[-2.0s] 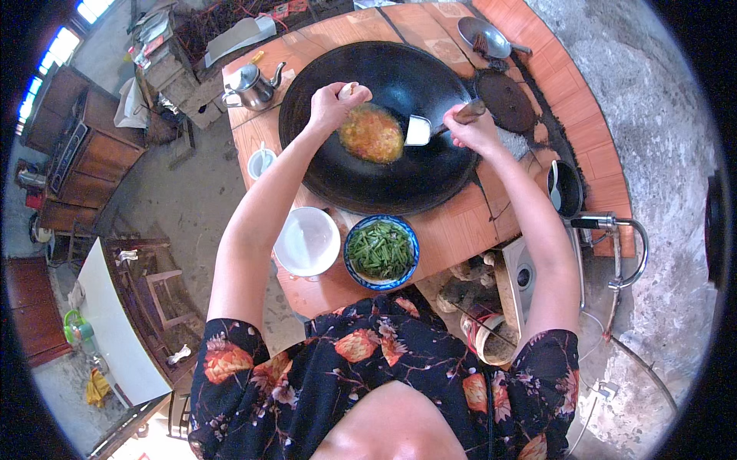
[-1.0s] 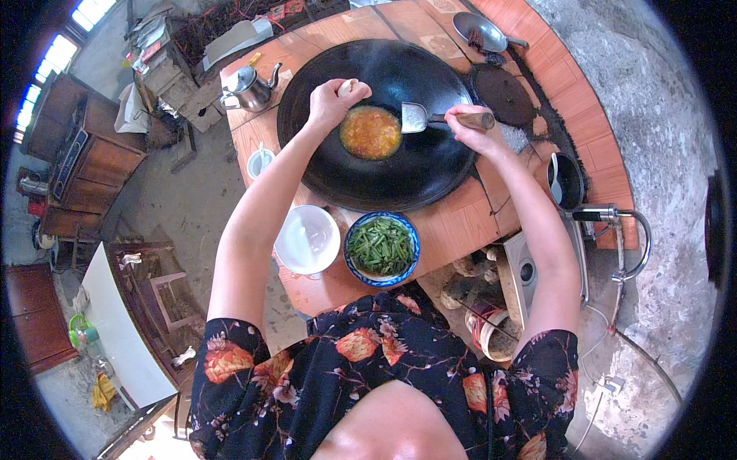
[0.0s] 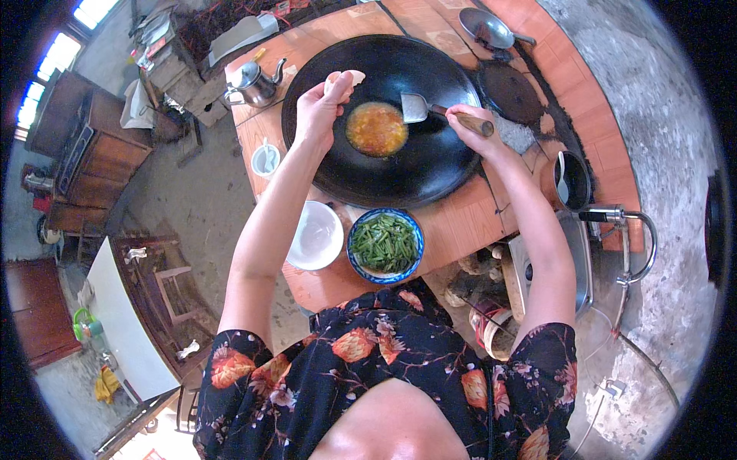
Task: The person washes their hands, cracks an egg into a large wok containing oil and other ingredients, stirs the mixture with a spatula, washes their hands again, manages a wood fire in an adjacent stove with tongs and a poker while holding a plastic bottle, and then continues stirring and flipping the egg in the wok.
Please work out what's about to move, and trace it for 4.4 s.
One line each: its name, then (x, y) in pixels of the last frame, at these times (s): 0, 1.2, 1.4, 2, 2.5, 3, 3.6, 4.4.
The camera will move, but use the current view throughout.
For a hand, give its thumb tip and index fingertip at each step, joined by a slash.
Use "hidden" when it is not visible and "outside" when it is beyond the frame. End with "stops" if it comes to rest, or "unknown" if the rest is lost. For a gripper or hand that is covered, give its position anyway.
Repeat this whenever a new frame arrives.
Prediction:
metal spatula with wooden handle: (442, 112) (457, 196) (447, 223) (479, 243) (464, 212) (459, 159) (438, 112) (446, 119)
cracked eggshell: (347, 78) (428, 162) (514, 285) hidden hidden hidden hidden hidden
left hand: (348, 74)/(352, 82) (413, 145)/(441, 163) (523, 263)/(525, 284) (581, 338)/(558, 352) (540, 271)/(538, 283) (207, 298)/(210, 305) (215, 307)/(219, 316) (230, 313)/(234, 319)
right hand: (450, 116)/(451, 114) (463, 213)/(457, 204) (447, 242)/(446, 232) (486, 265)/(482, 256) (475, 242)/(470, 235) (472, 169)/(468, 166) (447, 124)/(446, 121) (444, 103)/(448, 109)

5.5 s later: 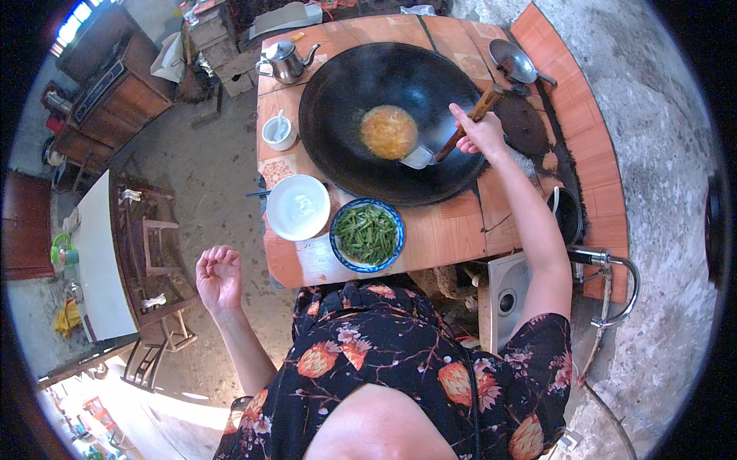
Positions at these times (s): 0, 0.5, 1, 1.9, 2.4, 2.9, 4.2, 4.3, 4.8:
metal spatula with wooden handle: (451, 139) (431, 128) (431, 80) (455, 128) (431, 131) (425, 156) (407, 203) stops
left hand: (203, 254)/(204, 261) (202, 257)/(203, 263) (204, 273)/(208, 279) (211, 254)/(213, 260) (200, 258)/(202, 263) (209, 234)/(210, 242) (530, 290)/(534, 296) (530, 288)/(533, 294) (528, 283)/(534, 288)
right hand: (453, 106)/(463, 129) (439, 112)/(440, 124) (435, 72)/(438, 75) (451, 101)/(462, 118) (439, 115)/(440, 127) (431, 177)/(428, 172) (566, 264)/(562, 262) (564, 266)/(561, 265) (558, 264)/(556, 265)

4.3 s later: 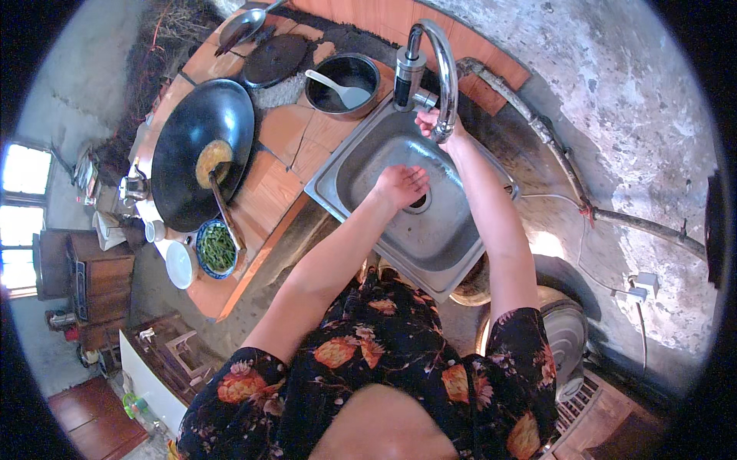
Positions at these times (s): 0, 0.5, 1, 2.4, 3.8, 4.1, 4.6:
left hand: (404, 166)/(418, 167) (413, 161)/(425, 159) (424, 155)/(437, 155) (416, 147)/(418, 148) (431, 212)/(425, 189) (367, 261)/(355, 235) (207, 366)/(196, 365)
right hand: (420, 112)/(419, 114) (416, 116)/(418, 119) (427, 157)/(415, 156) (414, 149)/(404, 152) (427, 181)/(432, 169) (367, 227)/(365, 220) (203, 355)/(189, 346)

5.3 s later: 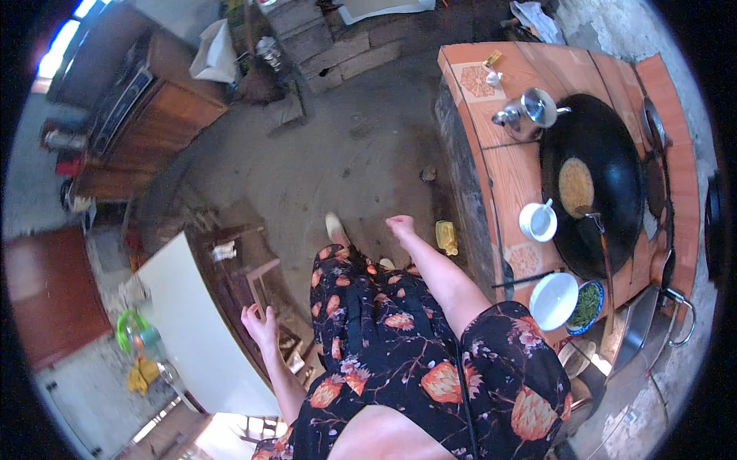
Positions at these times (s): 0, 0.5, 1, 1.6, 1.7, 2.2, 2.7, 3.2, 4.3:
plastic squirt bottle with blue label: (427, 175) (427, 175) (427, 175) (367, 36) (372, 23) (458, 49) (472, 77) (481, 76) (490, 72)
black iron fire tongs: hidden (473, 104) (473, 104) (455, 108) (452, 108) (437, 112) (451, 102) (472, 88) (506, 75)
left hand: (270, 308)/(256, 306) (338, 152)/(337, 147) (365, 155)/(365, 146) (370, 17)/(368, 3) (382, 8)/outside (471, 30)/(478, 20) (477, 50)/(488, 47) (481, 44)/(488, 38) (491, 43)/(495, 37)
right hand: (387, 221)/(389, 223) (417, 191)/(424, 203) (421, 165)/(428, 174) (364, 15)/(379, 11) (376, 4)/outside (443, 90)/(451, 95) (447, 99)/(447, 103) (471, 48)/(466, 49) (497, 37)/(493, 41)

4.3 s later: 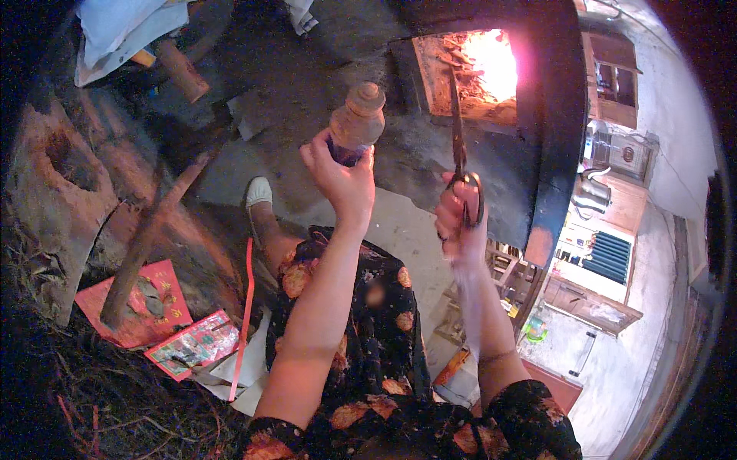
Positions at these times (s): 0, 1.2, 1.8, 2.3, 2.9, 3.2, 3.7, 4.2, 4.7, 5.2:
plastic squirt bottle with blue label: (355, 129) (360, 133) (362, 129) (362, 133) (368, 129) (367, 132) (360, 155) (361, 140) (355, 140) (364, 154)
black iron fire tongs: (458, 138) (462, 71) (476, 108) (470, 83) (476, 115) (469, 78) (480, 63) (479, 74) (469, 70) (485, 78)
right hand: (468, 177)/(451, 174) (459, 72)/(453, 88) (478, 128)/(469, 133) (470, 92)/(462, 103) (480, 135)/(469, 138) (475, 79)/(462, 88) (482, 57)/(474, 67) (472, 78)/(465, 87) (472, 75)/(463, 90) (490, 73)/(481, 77)

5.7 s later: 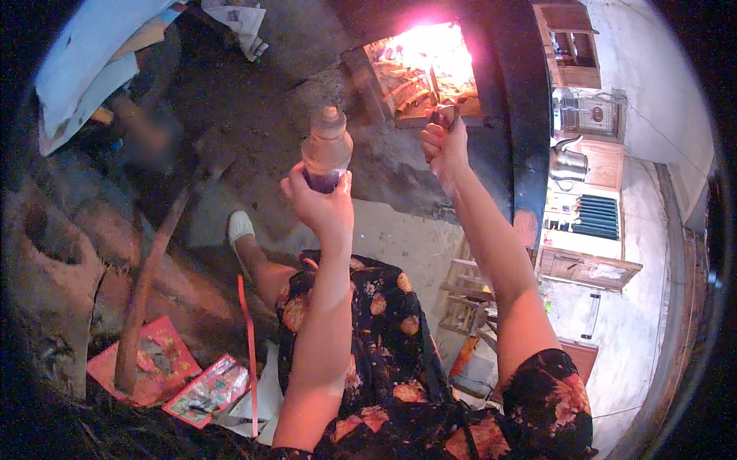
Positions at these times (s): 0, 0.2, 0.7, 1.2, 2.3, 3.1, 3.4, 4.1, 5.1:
plastic squirt bottle with blue label: (326, 153) (333, 156) (317, 156) (316, 153) (327, 147) (342, 165) (351, 171) (367, 180) (372, 162)
black iron fire tongs: (438, 92) (430, 72) (418, 73) (446, 101) (459, 118) (368, 208) (415, 190) (415, 190) hidden
left hand: (351, 174)/(307, 165) (352, 175)/(311, 167) (339, 169)/(304, 158) (339, 171)/(302, 165) (348, 171)/(309, 160) (351, 192)/(326, 170) (367, 194)/(342, 174) (287, 166)/(294, 159) (289, 161)/(293, 153)
right hand: (440, 106)/(433, 114) (425, 82)/(419, 100) (428, 76)/(434, 84) (431, 114)/(424, 123) (432, 118)/(434, 130) (368, 205)/(359, 200) (390, 174)/(366, 171) (373, 164)/(359, 165) (374, 140)/(364, 150)

